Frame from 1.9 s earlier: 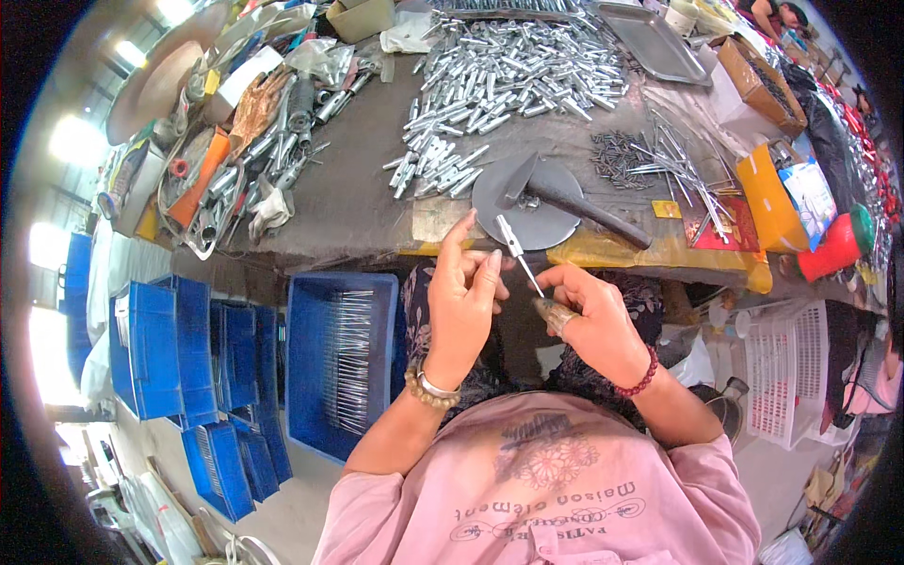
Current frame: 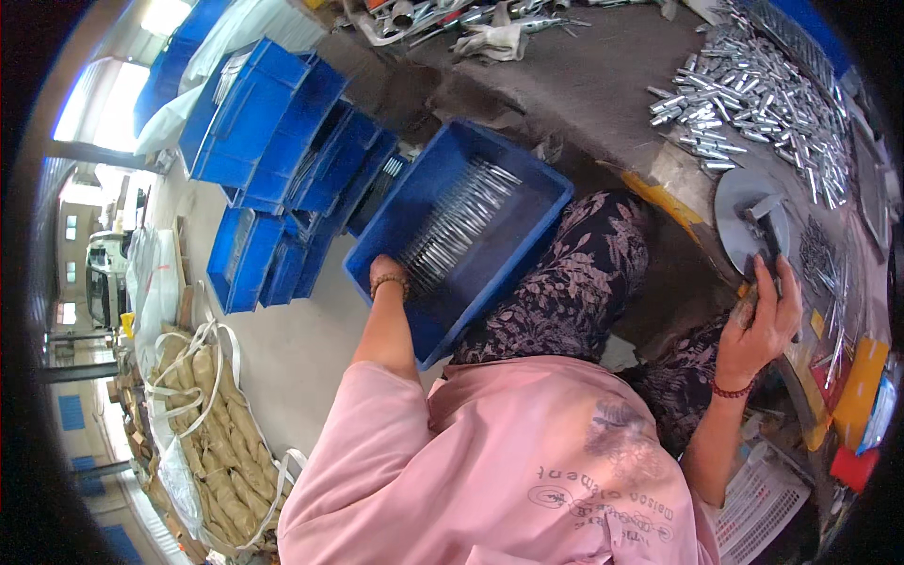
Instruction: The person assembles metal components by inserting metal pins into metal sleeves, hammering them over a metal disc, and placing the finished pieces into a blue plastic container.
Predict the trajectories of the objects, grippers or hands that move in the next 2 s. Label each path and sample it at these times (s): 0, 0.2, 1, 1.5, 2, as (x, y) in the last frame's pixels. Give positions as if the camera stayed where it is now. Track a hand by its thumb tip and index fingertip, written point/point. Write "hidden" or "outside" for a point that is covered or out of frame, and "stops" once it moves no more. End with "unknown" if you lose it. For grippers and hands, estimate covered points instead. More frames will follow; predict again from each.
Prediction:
silver metal sleeve: hidden hidden (663, 136) (691, 189) (715, 233)
thin metal pin: hidden hidden hidden (824, 333) (840, 310)
left hand: (403, 273)/(398, 278) (399, 247)/(391, 248) (658, 157)/(676, 132) (692, 202)/(700, 176) (707, 231)/(712, 222)
right hand: (751, 294)/(762, 256) (738, 298)/(748, 260) (775, 367)/(804, 342) (815, 361)/(830, 343) (834, 358)/(842, 332)

